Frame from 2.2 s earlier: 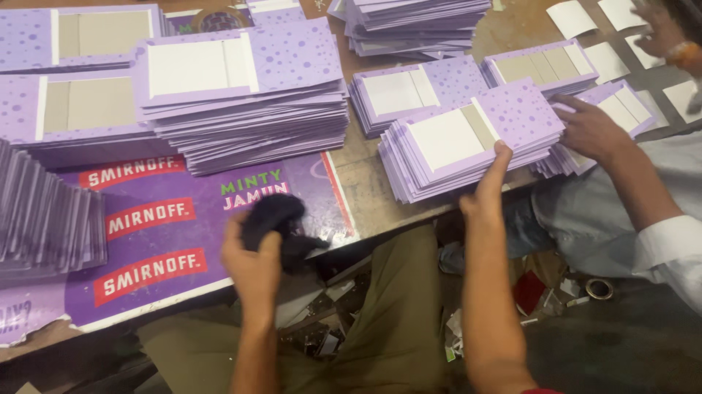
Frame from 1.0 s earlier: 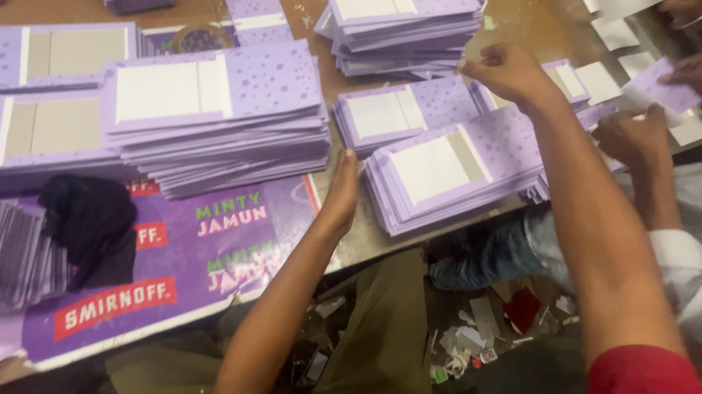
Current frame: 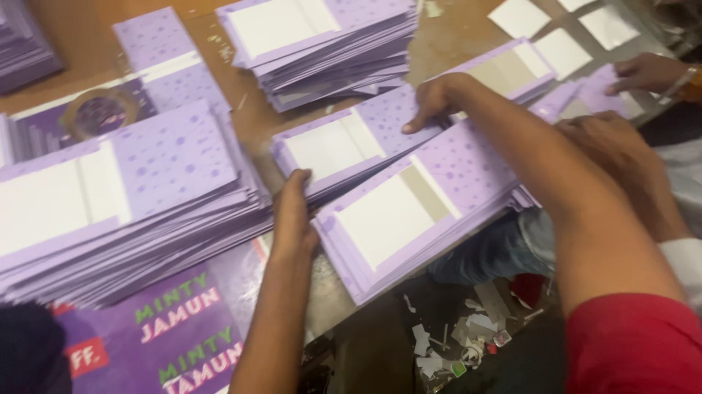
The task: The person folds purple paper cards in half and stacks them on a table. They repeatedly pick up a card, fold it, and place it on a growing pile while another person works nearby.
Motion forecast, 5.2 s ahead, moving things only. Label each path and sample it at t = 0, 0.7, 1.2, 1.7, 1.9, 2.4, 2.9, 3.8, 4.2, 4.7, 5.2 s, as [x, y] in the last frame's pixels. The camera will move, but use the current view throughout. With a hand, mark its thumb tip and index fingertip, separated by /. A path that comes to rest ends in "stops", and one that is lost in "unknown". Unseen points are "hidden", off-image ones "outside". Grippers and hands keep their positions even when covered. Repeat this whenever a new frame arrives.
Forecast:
bundle of purple dotted cards: [353, 142] [345, 147] [358, 123] [349, 69] [265, 179] [206, 377] [216, 328] [212, 333] [223, 331] [222, 334] [233, 335]
left hand: [306, 170]/[316, 170] [317, 177]/[321, 178] [333, 142]/[318, 128] [343, 135]/[290, 119] [215, 341]/[132, 310] outside outside/[97, 378] [172, 391]/[111, 376] [153, 377]/[128, 367] [119, 359]/[78, 351] [181, 346]/[164, 329]
right hand: [409, 134]/[437, 124] [404, 138]/[421, 130] [414, 131]/[433, 128] [417, 71]/[421, 39] [429, 100]/[393, 28] [323, 385]/[312, 311] [283, 331]/[286, 274] [268, 335]/[270, 286] [261, 313]/[279, 281] [268, 323]/[285, 272] [192, 339]/[178, 294]

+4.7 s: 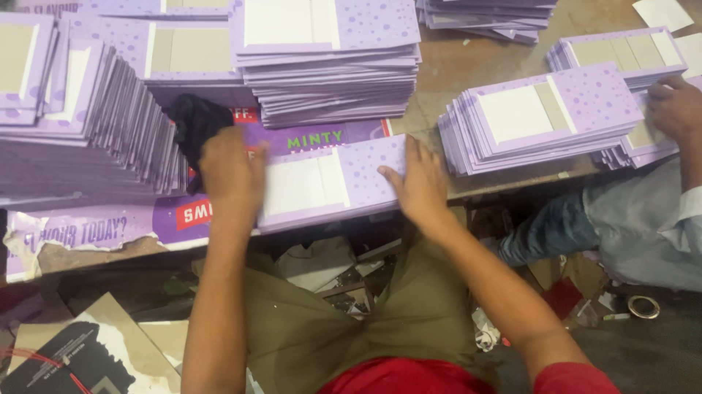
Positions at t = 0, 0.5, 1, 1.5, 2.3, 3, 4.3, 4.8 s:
purple dotted card: [327, 177] [335, 178] stops
left hand: [269, 149]/[244, 133] [308, 164]/[296, 150] [309, 167]/[296, 152] [306, 163]/[295, 153] [328, 188]/[309, 148] [340, 203]/[315, 145] [392, 203]/[370, 139] [392, 200]/[367, 138]
right hand: [378, 171]/[403, 137] [318, 160]/[320, 122] [418, 121]/[406, 109] [316, 168]/[305, 127] [408, 152]/[413, 151] [395, 154]/[419, 150] [385, 147]/[408, 138] [391, 170]/[408, 131]

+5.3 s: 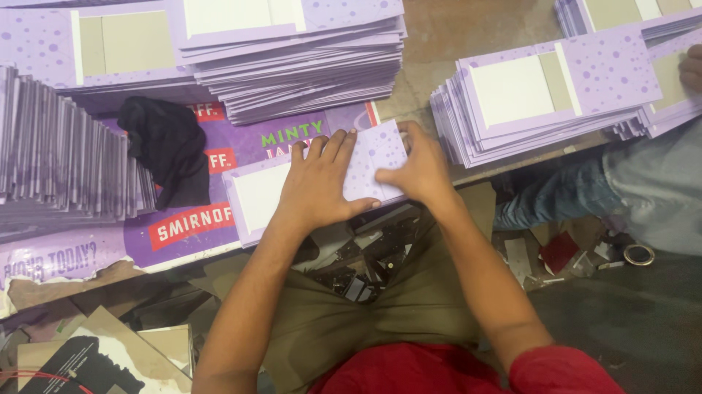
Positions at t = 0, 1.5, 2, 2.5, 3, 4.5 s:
left hand: [376, 206]/[348, 133] [376, 213]/[349, 133] [376, 214]/[349, 136] [377, 212]/[351, 134] [375, 212]/[349, 134] [319, 152]/[308, 141]
right hand: [378, 173]/[396, 128] [367, 149]/[387, 125] [362, 138]/[387, 123] [368, 146]/[398, 121] [384, 193]/[404, 156] [373, 166]/[368, 148]

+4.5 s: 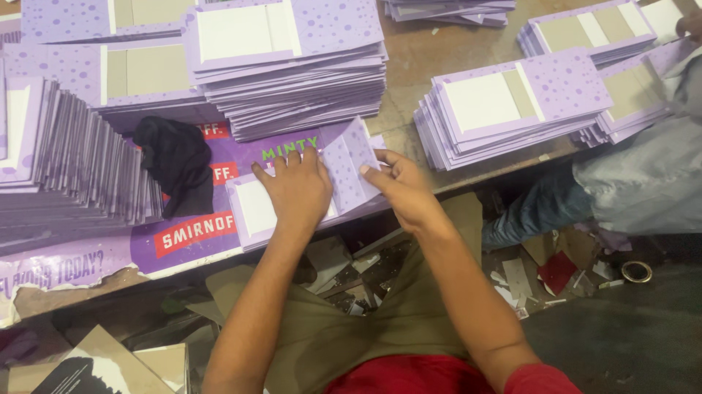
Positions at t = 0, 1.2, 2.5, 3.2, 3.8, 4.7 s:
left hand: [317, 161]/[308, 152] [313, 167]/[312, 155] [323, 165]/[313, 153] [326, 159]/[312, 154] [325, 170]/[314, 153] [336, 202]/[322, 168]
right hand: [365, 171]/[361, 157] [326, 157]/[355, 130] [368, 150]/[363, 148] [367, 193]/[361, 180] [368, 193]/[365, 181] [372, 191]/[367, 180]

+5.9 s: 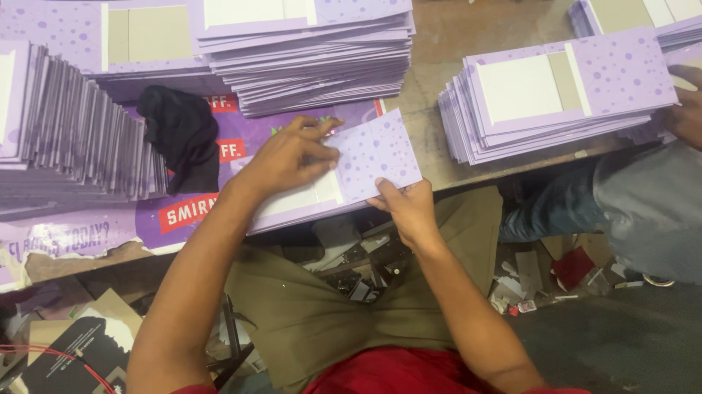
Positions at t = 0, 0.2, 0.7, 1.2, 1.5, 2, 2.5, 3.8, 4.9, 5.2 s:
purple dotted card: [329, 173] [327, 173] [331, 169] [309, 171] [329, 169] [330, 167] [327, 170] [323, 171] [314, 174] [315, 173]
left hand: [327, 168]/[337, 157] [325, 151]/[330, 139] [332, 148]/[305, 131] [314, 155]/[294, 136] [320, 154]/[301, 141] [320, 146]/[305, 142] [318, 145]/[303, 144] [328, 143]/[316, 139] [318, 136]/[316, 137] [325, 147]/[315, 135]
right hand: [380, 180]/[377, 168] [380, 180]/[377, 168] [381, 178]/[377, 168] [334, 203]/[338, 178] [351, 188]/[355, 173] [373, 176]/[371, 171] [358, 184]/[357, 172] [380, 171]/[389, 158] stops

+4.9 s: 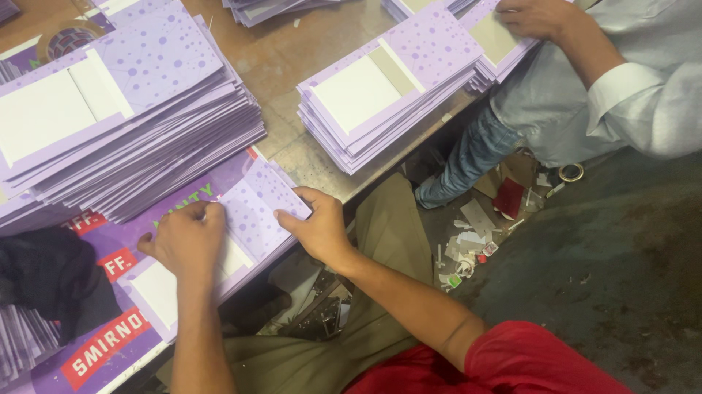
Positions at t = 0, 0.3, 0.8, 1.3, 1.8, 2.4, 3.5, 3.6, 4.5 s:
purple dotted card: [222, 246] [222, 245] [222, 246] [221, 247] [219, 246] [231, 241] stops
left hand: [209, 208]/[211, 208] [222, 215]/[209, 206] [217, 210]/[212, 209] [212, 205]/[211, 209] [206, 203]/[205, 202] [233, 232]/[210, 198] [221, 204]/[219, 207] [222, 206]/[219, 207] [255, 255]/[251, 246]
right hand: [277, 214]/[279, 199] [277, 213]/[279, 198] [278, 214]/[279, 198] [278, 214]/[279, 198] [278, 213]/[281, 197] [285, 212]/[288, 195] stops

